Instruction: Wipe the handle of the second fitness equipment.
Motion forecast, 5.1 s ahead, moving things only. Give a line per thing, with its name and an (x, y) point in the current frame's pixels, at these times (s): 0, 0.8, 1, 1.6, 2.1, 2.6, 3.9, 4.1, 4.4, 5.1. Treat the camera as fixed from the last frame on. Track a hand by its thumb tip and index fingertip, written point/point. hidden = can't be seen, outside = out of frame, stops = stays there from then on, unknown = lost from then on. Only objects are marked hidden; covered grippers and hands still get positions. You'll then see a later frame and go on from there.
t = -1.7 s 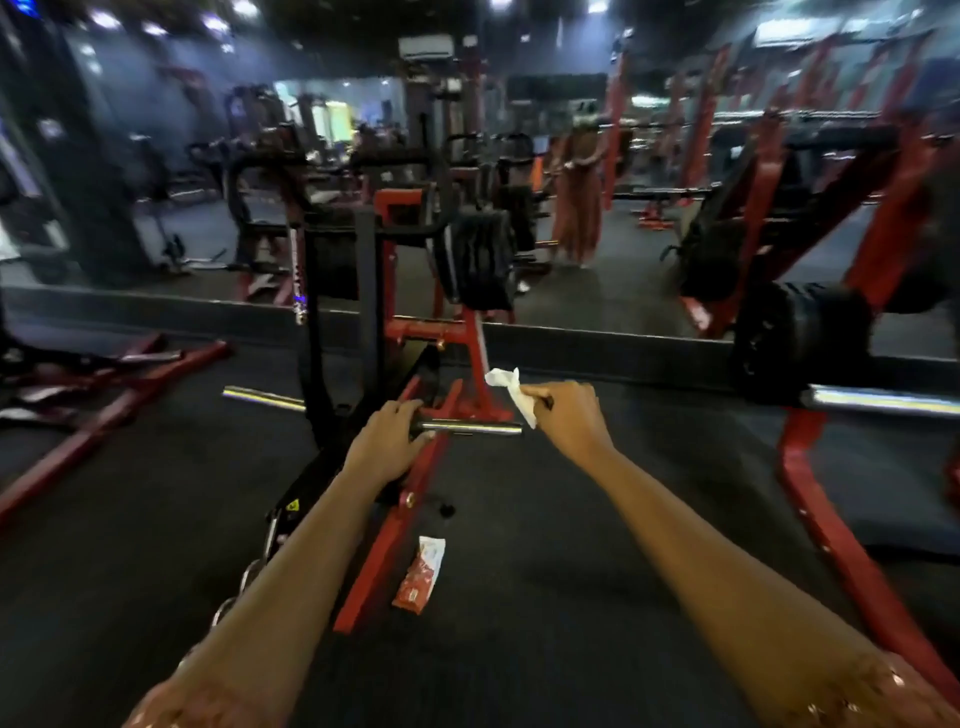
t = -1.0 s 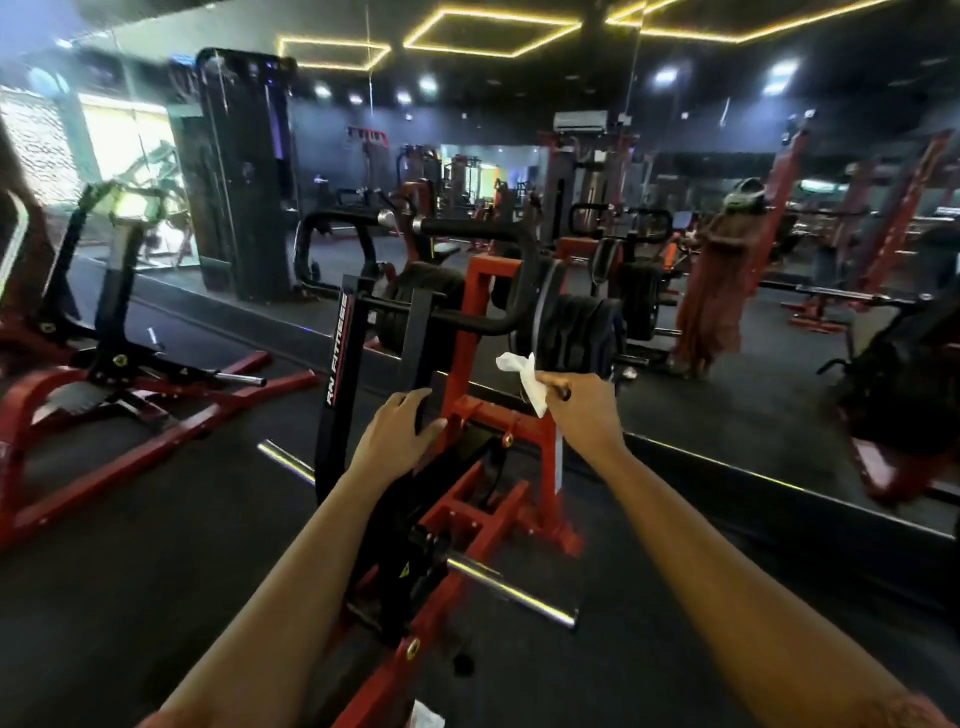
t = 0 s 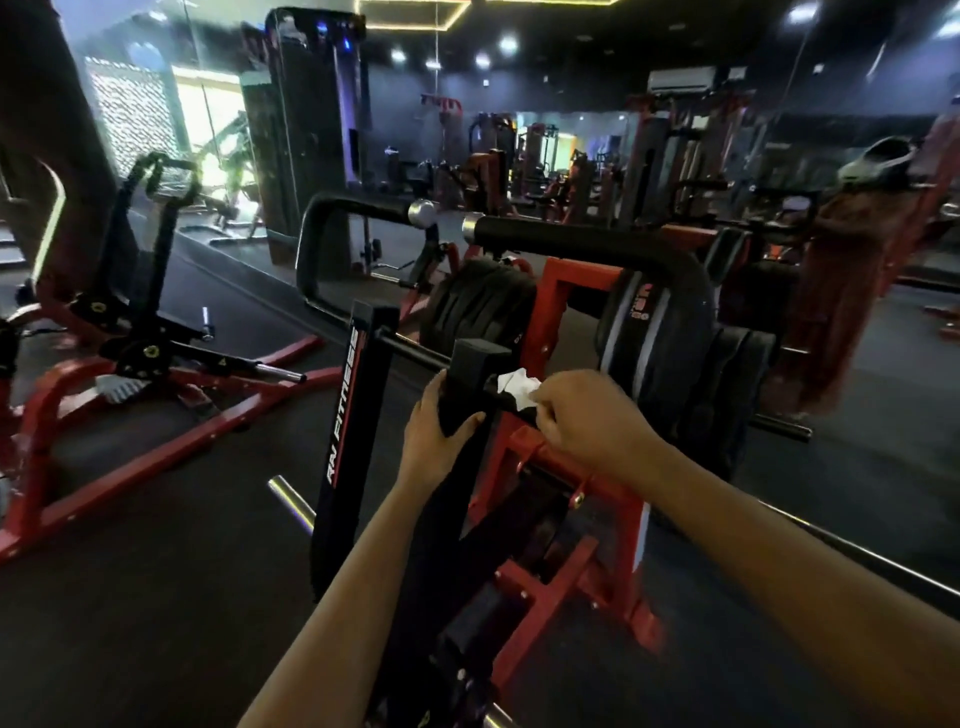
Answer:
white wet wipe: (518, 387) (485, 382) (520, 387) (522, 386) (559, 390) (514, 409) (541, 362) (530, 375) (575, 398) (587, 420)
left hand: (481, 417)/(448, 373) (477, 424)/(453, 364) (477, 425)/(453, 365) (497, 404)/(477, 344) (497, 405)/(475, 344) (499, 406)/(476, 345) (526, 425)/(521, 373) (508, 434)/(508, 380) (509, 435)/(509, 381) (545, 429)/(551, 379)
right hand: (539, 398)/(539, 403) (501, 376)/(492, 367) (540, 397)/(523, 378) (545, 396)/(527, 381) (578, 405)/(557, 387) (546, 425)/(519, 396) (562, 353)/(553, 342) (544, 373)/(533, 373) (575, 393)/(561, 393) (614, 431)/(593, 413)

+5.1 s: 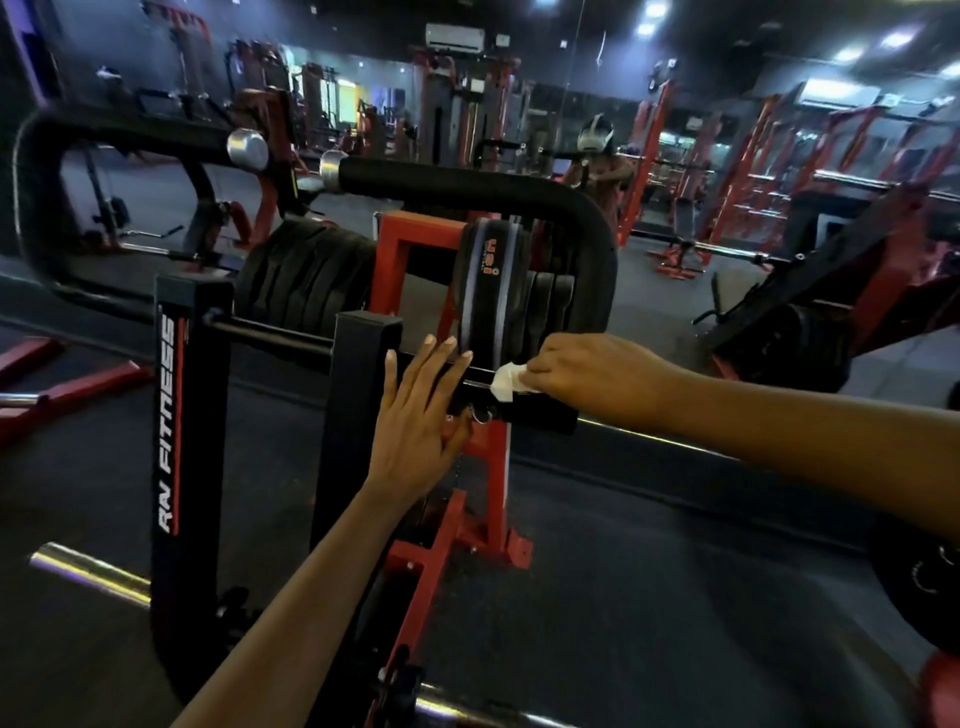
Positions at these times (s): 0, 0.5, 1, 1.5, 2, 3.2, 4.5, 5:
white wet wipe: (509, 381) (550, 377) (582, 245) (577, 245) (595, 220) (610, 258) (488, 192) (412, 188)
left hand: (467, 399)/(461, 345) (510, 406)/(494, 364) (590, 370)/(563, 310) (575, 369)/(559, 312) (585, 371)/(565, 317) (617, 332)/(591, 266) (455, 308)/(410, 269) (414, 316)/(401, 278)
right hand: (540, 387)/(511, 373) (587, 403)/(567, 375) (614, 272)/(608, 235) (609, 275)/(601, 239) (620, 249)/(620, 214) (615, 280)/(625, 245) (524, 170)/(489, 168) (445, 168)/(410, 165)

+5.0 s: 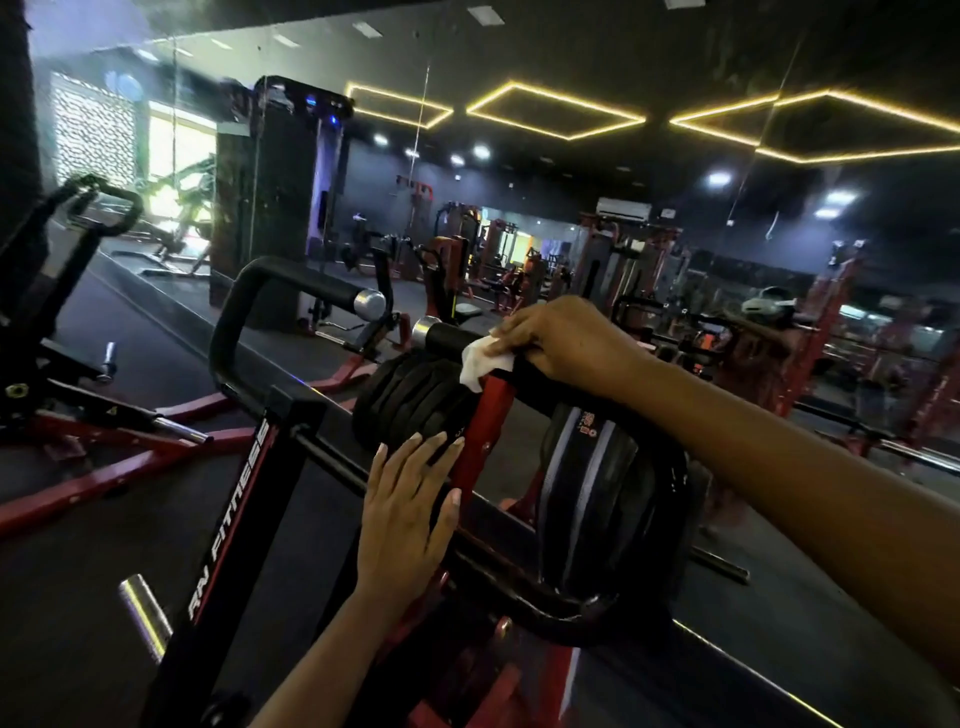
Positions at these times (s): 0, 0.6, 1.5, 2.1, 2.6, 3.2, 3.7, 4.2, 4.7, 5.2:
white wet wipe: (482, 362) (442, 332) (536, 380) (512, 391) (473, 367) (576, 411) (525, 325) (506, 335) (572, 365) (663, 454)
left hand: (453, 484)/(456, 439) (446, 465)/(422, 427) (444, 469)/(422, 430) (428, 493)/(419, 440) (427, 494)/(418, 440) (499, 492)/(490, 432) (533, 375)/(463, 343) (552, 380)/(518, 357) (655, 454)/(582, 398) (662, 590)/(603, 525)
right hand: (517, 349)/(485, 341) (481, 329)/(457, 317) (598, 408)/(546, 379) (548, 401)/(542, 396) (499, 393)/(510, 403) (625, 421)/(589, 390) (535, 337)/(525, 317) (530, 359)/(509, 342) (600, 369)/(589, 345) (694, 473)/(675, 428)

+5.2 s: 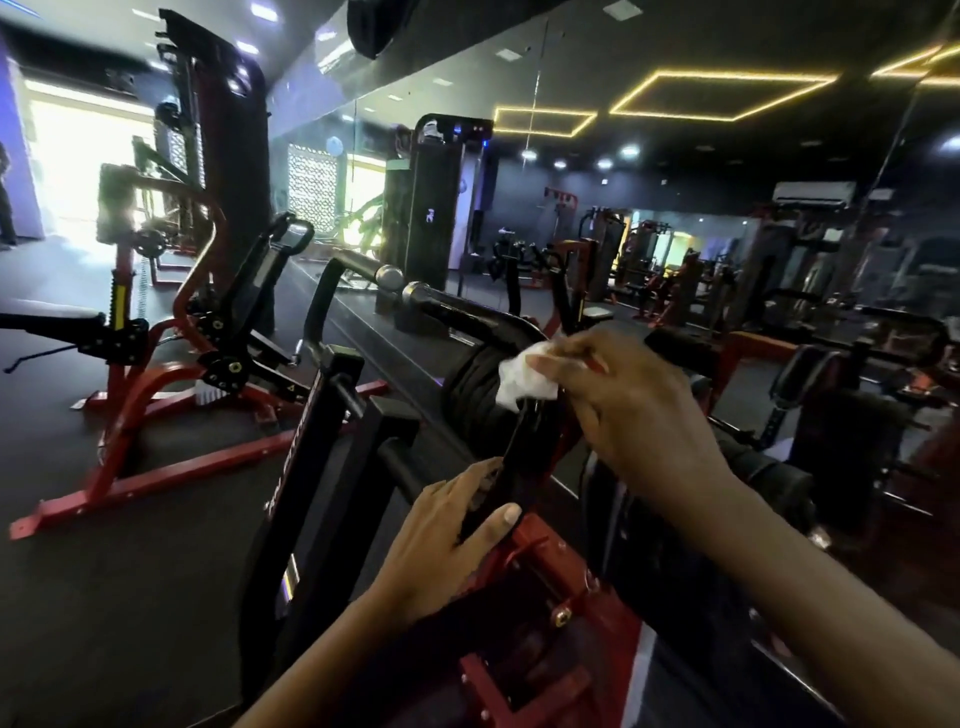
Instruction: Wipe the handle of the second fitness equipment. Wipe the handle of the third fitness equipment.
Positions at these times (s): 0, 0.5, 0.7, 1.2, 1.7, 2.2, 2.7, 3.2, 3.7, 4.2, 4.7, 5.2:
white wet wipe: (525, 377) (520, 415) (504, 381) (464, 489) (479, 460) (459, 498) (410, 462) (391, 433) (279, 602) outside outside outside
left hand: (519, 503)/(514, 458) (505, 550)/(516, 476) (449, 555)/(479, 479) (420, 550)/(455, 475) (414, 496)/(443, 449) (411, 492)/(438, 443) (369, 514)/(373, 448) (354, 510)/(365, 453) (210, 722)/(245, 659) outside outside outside
right hand: (561, 399)/(537, 354) (555, 455)/(539, 416) (536, 414)/(530, 377) (482, 532)/(477, 497) (471, 508)/(477, 463) (446, 528)/(464, 500) (423, 476)/(435, 467) (383, 450)/(391, 432) (292, 639)/(294, 614) outside outside outside

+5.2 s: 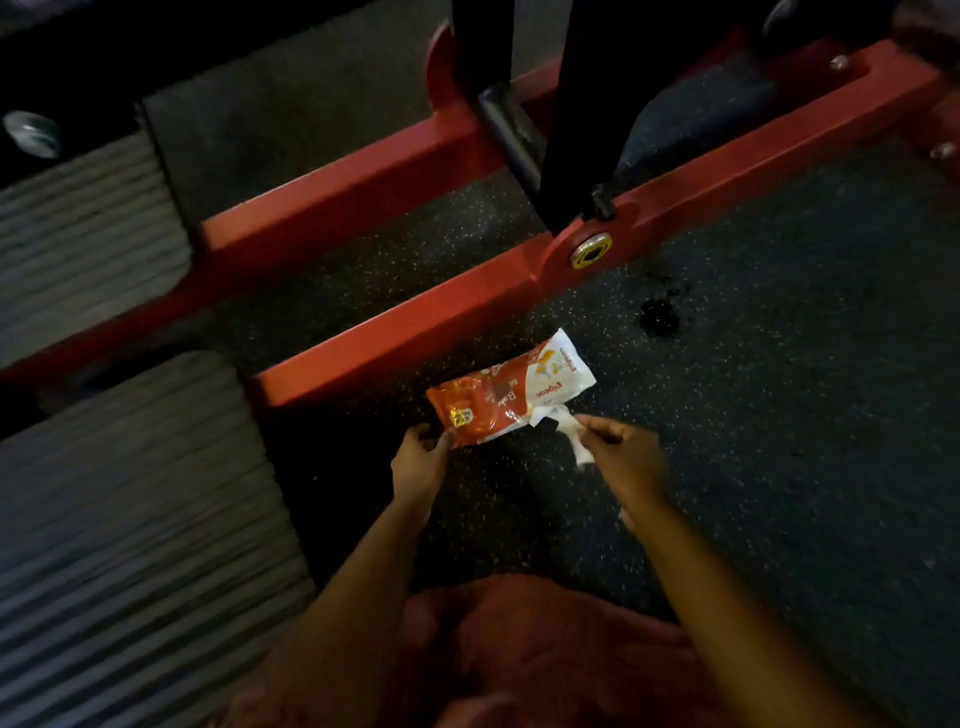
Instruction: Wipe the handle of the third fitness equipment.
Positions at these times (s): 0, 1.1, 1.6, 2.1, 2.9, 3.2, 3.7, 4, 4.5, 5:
white wet wipe: (567, 429) (447, 437) hidden hidden hidden hidden hidden hidden hidden hidden
orange and white wipes packet: (510, 390) (527, 390) hidden outside outside outside hidden hidden hidden hidden
left hand: (452, 425)/(426, 425) (432, 441)/(426, 443) unknown
right hand: (581, 433)/(578, 418) (539, 406)/(550, 402) outside outside unknown

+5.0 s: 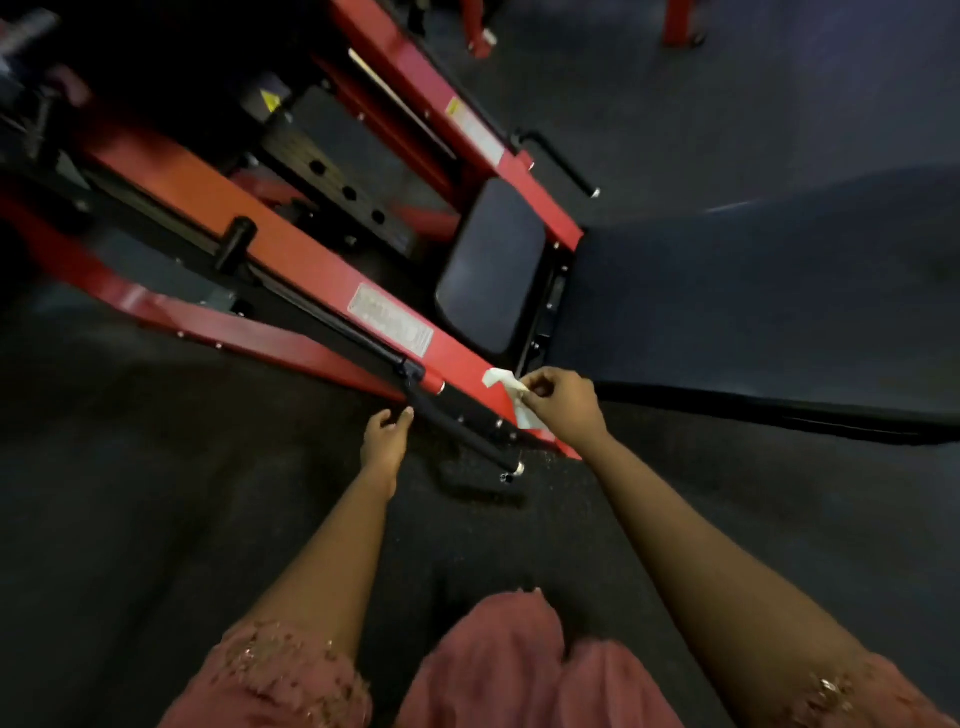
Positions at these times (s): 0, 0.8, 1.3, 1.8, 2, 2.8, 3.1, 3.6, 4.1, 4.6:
white wet wipe: (511, 393) (408, 384) (451, 423) (473, 436) (492, 446) (481, 425) (424, 401) (475, 434) (498, 451) (445, 418)
left hand: (411, 413)/(394, 415) (422, 404)/(412, 403) (427, 414)/(417, 412) (450, 422)/(428, 428) (452, 425)/(437, 429) (451, 425)/(434, 431) (441, 421)/(426, 426) (439, 420)/(428, 425) (459, 434)/(425, 429) (453, 443)/(428, 444)
right hand: (519, 392)/(522, 389) (423, 383)/(417, 375) (471, 425)/(459, 418) (491, 449)/(481, 435) (504, 452)/(495, 438) (489, 431)/(486, 421) (435, 411)/(426, 406) (485, 433)/(476, 429) (512, 463)/(505, 451) (467, 414)/(450, 409)

